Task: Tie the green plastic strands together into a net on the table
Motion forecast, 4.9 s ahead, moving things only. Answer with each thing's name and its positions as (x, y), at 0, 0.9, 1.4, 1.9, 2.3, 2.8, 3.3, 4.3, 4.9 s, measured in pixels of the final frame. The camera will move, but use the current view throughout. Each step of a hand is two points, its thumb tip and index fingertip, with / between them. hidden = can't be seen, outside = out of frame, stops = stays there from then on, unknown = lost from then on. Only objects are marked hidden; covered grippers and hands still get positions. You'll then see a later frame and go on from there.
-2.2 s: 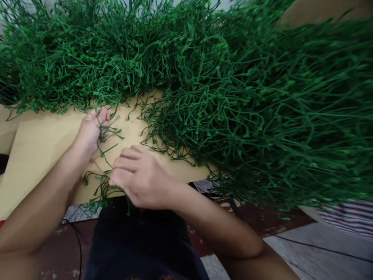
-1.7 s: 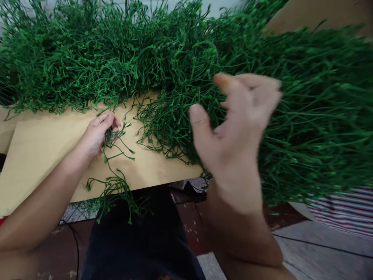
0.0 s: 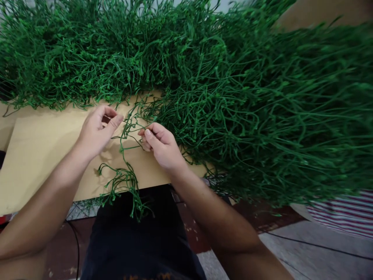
tangled bunch of green plastic strands: (125, 156) (127, 164) (116, 159) (121, 164) (122, 159) stops
left hand: (126, 118)/(119, 120) (131, 140)/(133, 146) (120, 124)/(113, 132) (137, 135)/(131, 137) (141, 139)/(128, 137) (139, 130)/(128, 140) (139, 132)/(131, 135) (140, 132)/(136, 141) (134, 124)/(132, 133)
right hand: (142, 128)/(141, 135) (141, 150)/(155, 163) (181, 154)/(200, 184) (201, 125)/(191, 116) (134, 133)/(134, 135) (133, 136)/(132, 132) (139, 133)/(143, 138) (150, 140)/(160, 152) (208, 111)/(206, 130)

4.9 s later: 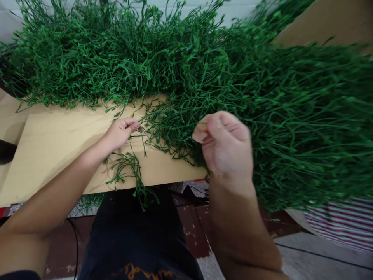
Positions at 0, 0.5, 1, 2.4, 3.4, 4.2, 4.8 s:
tangled bunch of green plastic strands: (129, 158) (132, 157) (132, 154) (130, 156) (132, 156) (126, 150) (132, 153)
left hand: (141, 124)/(138, 133) (142, 124)/(140, 133) (146, 120)/(133, 133) (135, 119)/(134, 126) (141, 122)/(135, 134) (123, 118)/(123, 128) (136, 122)/(130, 129)
right hand: (213, 114)/(210, 132) (178, 121)/(179, 109) (146, 124)/(146, 117) (200, 115)/(204, 93) (146, 119)/(151, 135) unknown

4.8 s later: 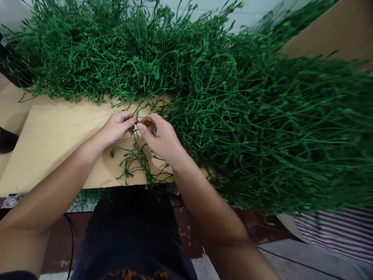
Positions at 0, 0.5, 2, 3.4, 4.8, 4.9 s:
tangled bunch of green plastic strands: (135, 149) (138, 150) (130, 150) (123, 146) (160, 131) (146, 139)
left hand: (141, 119)/(135, 125) (140, 117)/(137, 126) (134, 111)/(133, 115) (122, 100)/(120, 109) (173, 120)/(157, 119) (171, 120)/(156, 120)
right hand: (133, 126)/(139, 127) (142, 118)/(140, 125) (219, 91)/(219, 100) (207, 87)/(205, 86) (154, 128)/(158, 117) (147, 134)/(151, 116)

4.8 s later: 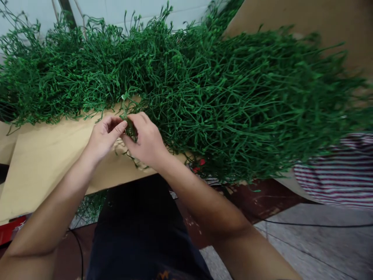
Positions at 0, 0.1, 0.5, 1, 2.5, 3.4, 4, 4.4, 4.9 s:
tangled bunch of green plastic strands: (127, 134) (117, 143) (102, 140) (104, 141) hidden (107, 141) (102, 142) (103, 145) (108, 143)
left hand: (132, 123)/(123, 124) (130, 123)/(122, 125) (104, 117)/(105, 120) (114, 124)/(110, 130) unknown
right hand: (123, 133)/(123, 123) (117, 139)/(117, 123) (125, 141)/(124, 142) (112, 130)/(116, 134) (125, 123)/(131, 134) (121, 133)/(123, 139) (173, 93)/(179, 79) (112, 132)/(114, 127) (115, 130)/(121, 135)

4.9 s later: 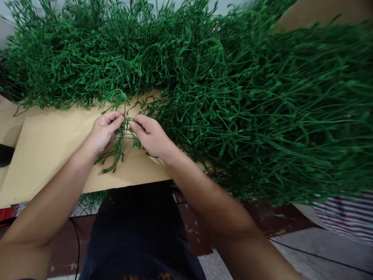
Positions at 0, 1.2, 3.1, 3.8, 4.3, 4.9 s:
tangled bunch of green plastic strands: (119, 138) (119, 140) (117, 150) (122, 144) stops
green plastic sprig: hidden (132, 126) (299, 35) hidden hidden hidden
left hand: (128, 117)/(125, 121) (128, 114)/(123, 125) (135, 129)/(124, 142) (145, 135)/(138, 133) (134, 129)/(130, 124) (145, 127)/(139, 133)
right hand: (129, 124)/(135, 132) (131, 122)/(139, 130) outside/(287, 53) (140, 111)/(144, 128) (143, 110)/(144, 123) (154, 96)/(151, 114)

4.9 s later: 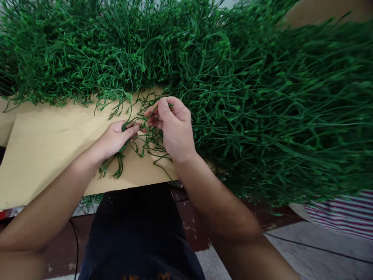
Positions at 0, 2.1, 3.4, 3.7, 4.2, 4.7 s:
tangled bunch of green plastic strands: (124, 143) (122, 140) (136, 141) (132, 135) (132, 136) (127, 136)
left hand: (148, 127)/(141, 132) (139, 117)/(139, 122) (145, 122)/(142, 128) (143, 125)/(141, 125) (142, 125)/(137, 123) (136, 112)/(135, 126)

